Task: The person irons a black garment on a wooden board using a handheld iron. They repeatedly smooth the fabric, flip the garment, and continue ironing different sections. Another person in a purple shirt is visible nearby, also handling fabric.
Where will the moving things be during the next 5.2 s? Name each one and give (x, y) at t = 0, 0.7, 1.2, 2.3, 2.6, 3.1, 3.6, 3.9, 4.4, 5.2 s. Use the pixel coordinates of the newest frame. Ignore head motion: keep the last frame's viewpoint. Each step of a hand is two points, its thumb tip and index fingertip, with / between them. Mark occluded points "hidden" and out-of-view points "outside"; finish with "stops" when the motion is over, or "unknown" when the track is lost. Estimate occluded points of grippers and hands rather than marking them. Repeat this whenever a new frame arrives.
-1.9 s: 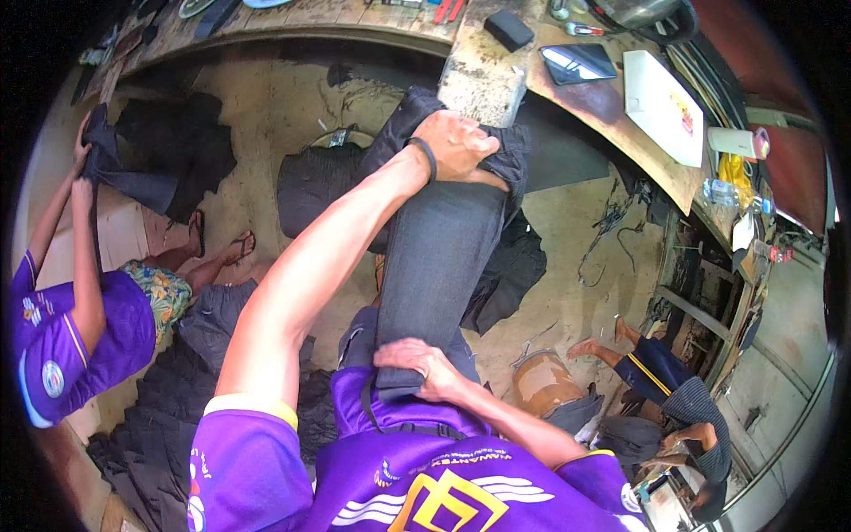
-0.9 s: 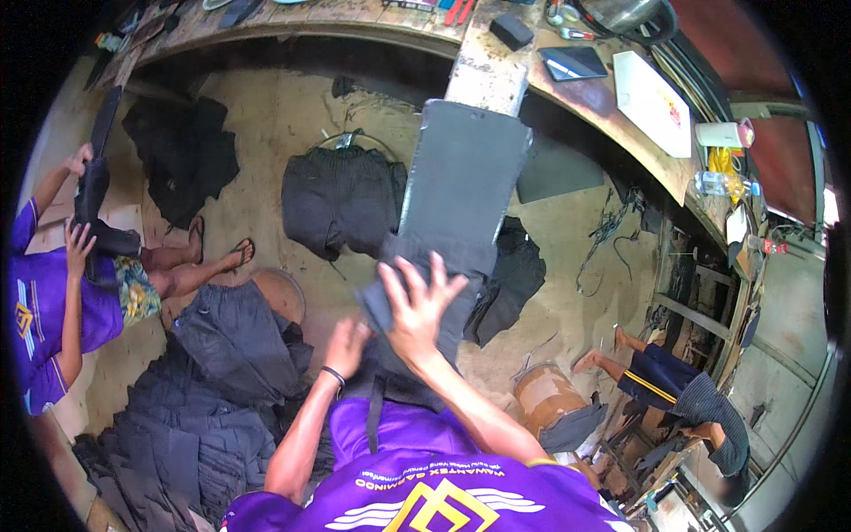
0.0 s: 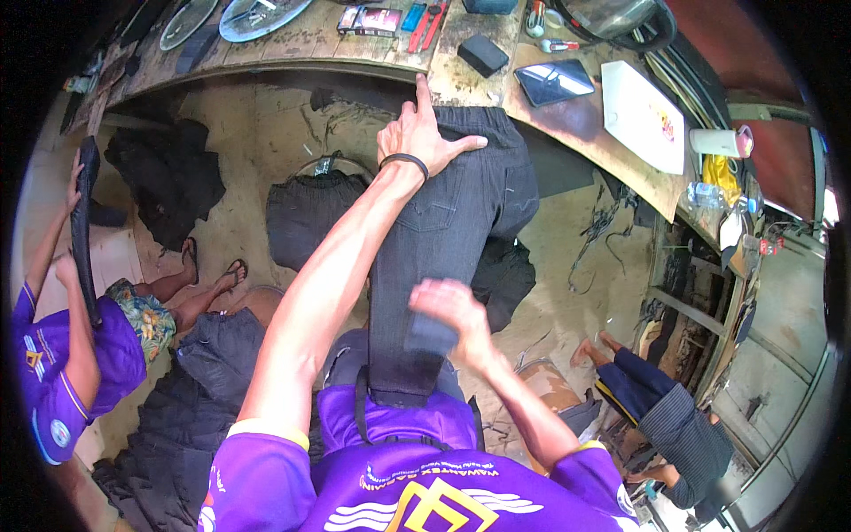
dark handheld rubbing block: (432, 331) (390, 358) (520, 206) (362, 357) (395, 269) (400, 370) (409, 344) (417, 352) (455, 238) (423, 319)
black denim trousers: (445, 233) (441, 228) (434, 248) (420, 239) (426, 225) (427, 243) (429, 241) (431, 248) (421, 271) (419, 268)
left hand: (486, 145)/(416, 75) (503, 139)/(516, 88) (428, 114)/(395, 83) (500, 217)/(506, 154) (507, 199)/(475, 165) (509, 198)/(475, 157) (483, 170)/(444, 133) (488, 163)/(445, 122) (385, 230)/(376, 208) (467, 250)/(456, 174)
right hand: (441, 322)/(418, 290) (397, 349)/(367, 325) (500, 195)/(531, 191) (382, 355)/(368, 324) (384, 275)/(387, 235) (399, 360)/(382, 328) (403, 338)/(390, 299) (419, 344)/(407, 310) (463, 260)/(470, 228) (407, 346)/(400, 311)

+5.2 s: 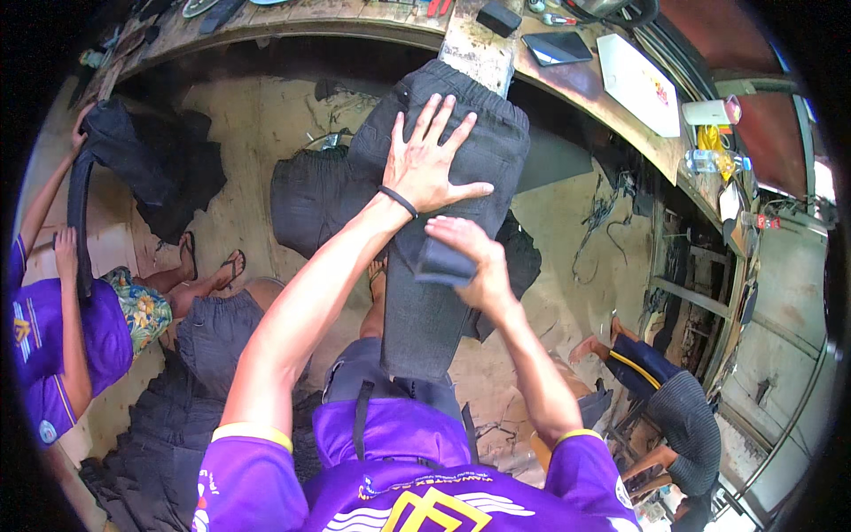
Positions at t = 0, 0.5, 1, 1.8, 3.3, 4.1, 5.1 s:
dark handheld rubbing block: (445, 262) (400, 300) (501, 201) (495, 191) (462, 221) (494, 444) hidden
black denim trousers: (439, 213) (410, 333) (441, 242) (442, 215) (449, 203) (460, 437) (517, 275)
black denim trousers: (312, 199) (312, 199) (312, 199) (312, 199) (312, 199) (312, 199) (343, 192)
left hand: (487, 194)/(476, 117) (383, 280)/(370, 261) (469, 205)/(442, 154) (482, 158)/(447, 150) (473, 122)/(421, 90) (432, 459)/(433, 420) (359, 225)/(355, 215)
right hand: (427, 297)/(421, 252) (406, 280)/(404, 244) (492, 204)/(520, 172) (484, 194)/(519, 173) (449, 281)/(435, 237) (474, 446)/(481, 425) (429, 391)/(436, 370)

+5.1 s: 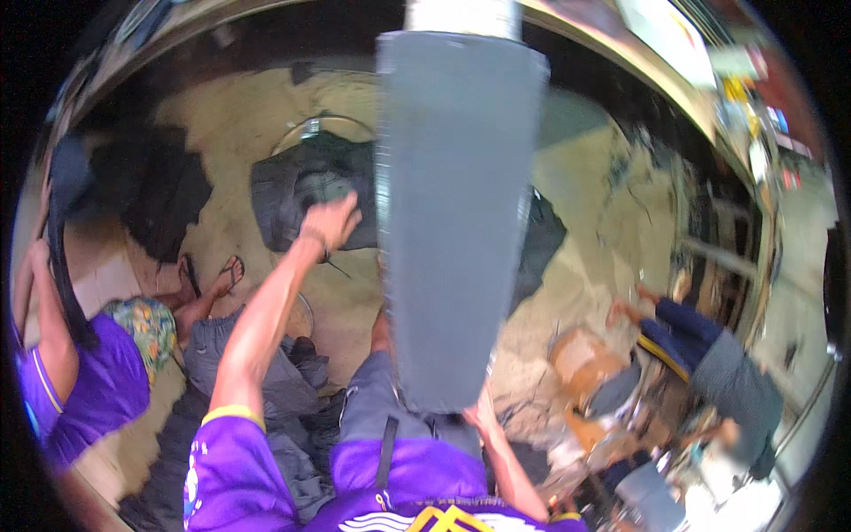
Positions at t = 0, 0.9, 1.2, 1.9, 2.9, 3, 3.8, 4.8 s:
dark handheld rubbing block: hidden hidden hidden (395, 341) (437, 396) (497, 172) (280, 257) (479, 254)
black denim trousers: (316, 190) (417, 286) (427, 200) (447, 192) (449, 187) (440, 192) (462, 272) (465, 151)
left hand: (355, 217)/(349, 206) (470, 290)/(477, 230) (501, 129)/(505, 72) (509, 110)/(485, 61) (520, 91)/(469, 53) (515, 79)/(476, 30) (324, 233)/(302, 204) (496, 31)/(404, 13)
right hand: (456, 390)/(461, 367) (461, 308)/(497, 272) (481, 174)/(535, 139) (415, 347)/(368, 314) (446, 405)/(394, 369) (493, 195)/(475, 138) (347, 307)/(330, 257) (467, 264)/(449, 206)

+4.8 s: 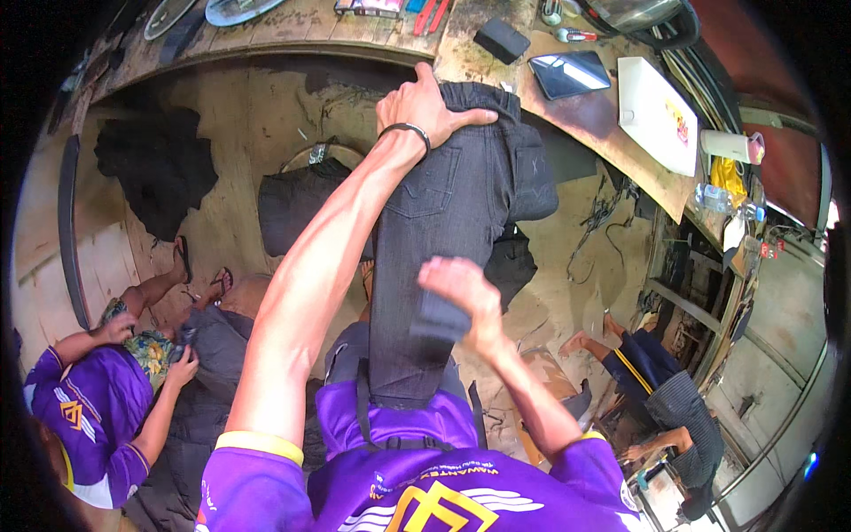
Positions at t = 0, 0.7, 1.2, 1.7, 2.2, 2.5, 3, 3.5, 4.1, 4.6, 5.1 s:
dark handheld rubbing block: (440, 317) (405, 373) (401, 271) (500, 264) (422, 398) (392, 319) (380, 364) (415, 307) (380, 409) (415, 355) (525, 195)
black denim trousers: (445, 226) (454, 219) (441, 222) (429, 270) (392, 365) (367, 336) (431, 242) (433, 236) (433, 251) stops
left hand: (493, 122)/(418, 83) (472, 182)/(500, 145) (485, 160)/(515, 135) (378, 238)/(392, 211) (339, 367)/(331, 365) (342, 348)/(342, 327) (507, 219)/(505, 165) (519, 207)/(486, 163) (488, 159)/(447, 123) unknown
right hand: (431, 321)/(424, 280) (412, 366)/(378, 331) (395, 306)/(381, 265) (479, 255)/(492, 240) (423, 399)/(431, 378) (408, 327)/(406, 298) (387, 363)/(365, 325) (401, 319)/(396, 282) (390, 410)/(370, 381) (418, 348)/(391, 310) (503, 201)/(545, 165)

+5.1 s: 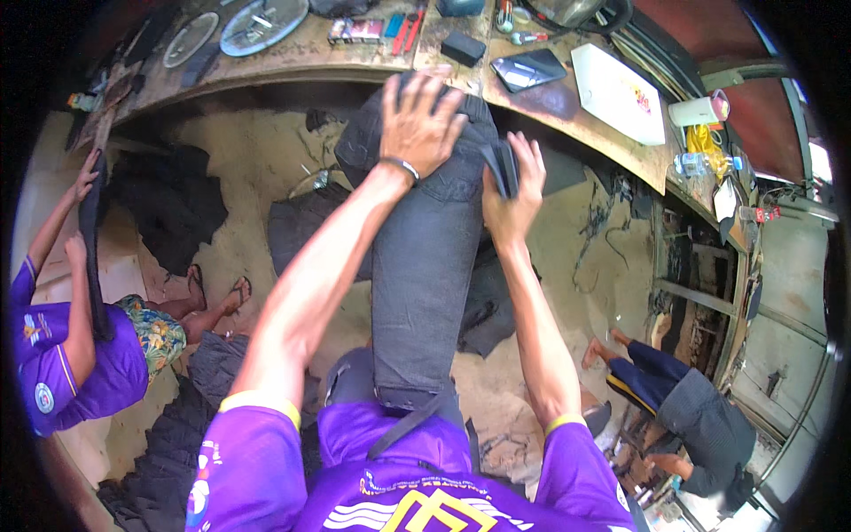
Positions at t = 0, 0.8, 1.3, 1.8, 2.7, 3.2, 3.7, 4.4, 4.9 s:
dark handheld rubbing block: (501, 169) (378, 253) (478, 168) (395, 340) (410, 388) (486, 276) (458, 343) hidden hidden
black denim trousers: (425, 233) (440, 283) (429, 249) (441, 229) (430, 234) (427, 227) (398, 368) (506, 317) (505, 302)
black denim trousers: (303, 230) (303, 230) (303, 230) (303, 230) (303, 230) (303, 230) (303, 230) (303, 230) (329, 236)
left hand: (462, 124)/(456, 90) (353, 257)/(343, 224) (450, 193)/(419, 183) (473, 161)/(401, 82) (459, 131)/(394, 104) (397, 109)/(367, 107) (368, 338)/(364, 312) (503, 365)/(509, 331) (352, 225)/(353, 206)
right hand: (484, 180)/(512, 137) (381, 263)/(387, 218) (466, 178)/(495, 150) (410, 332)/(374, 297) (421, 377)/(389, 350) (462, 285)/(498, 263) (441, 356)/(450, 331) (532, 341)/(540, 349) (438, 409)/(443, 398)

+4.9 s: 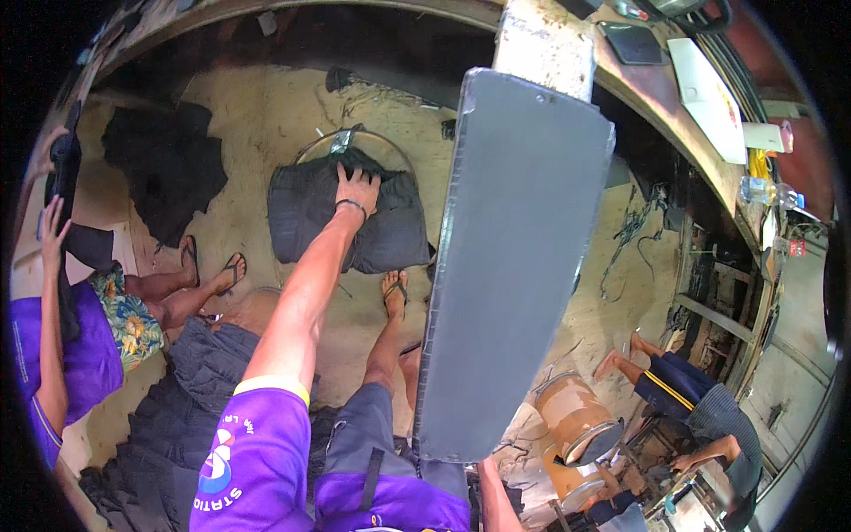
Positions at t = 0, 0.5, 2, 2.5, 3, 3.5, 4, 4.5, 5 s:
dark handheld rubbing block: hidden hidden (550, 256) (426, 380) (460, 351) (477, 406) (476, 288) (564, 138) (358, 273)
black denim trousers: (343, 213) (415, 432) (496, 253) (510, 220) (526, 181) (527, 189) (518, 199) (480, 250) (496, 307)
left hand: (374, 201)/(376, 179) (414, 486)/(390, 479) (550, 195)/(511, 142) (575, 149)/(555, 97) (586, 119)/(554, 75) (588, 114)/(558, 69) (598, 106)/(560, 61) (427, 369)/(412, 355) (327, 267)/(323, 244)
right hand: (456, 425)/(462, 413) (457, 482)/(463, 460) (517, 256)/(550, 247) (439, 388)/(410, 357) (465, 353)/(431, 296) (492, 403)/(448, 371) (472, 357)/(450, 304) (549, 178)/(579, 129) (371, 303)/(388, 228)

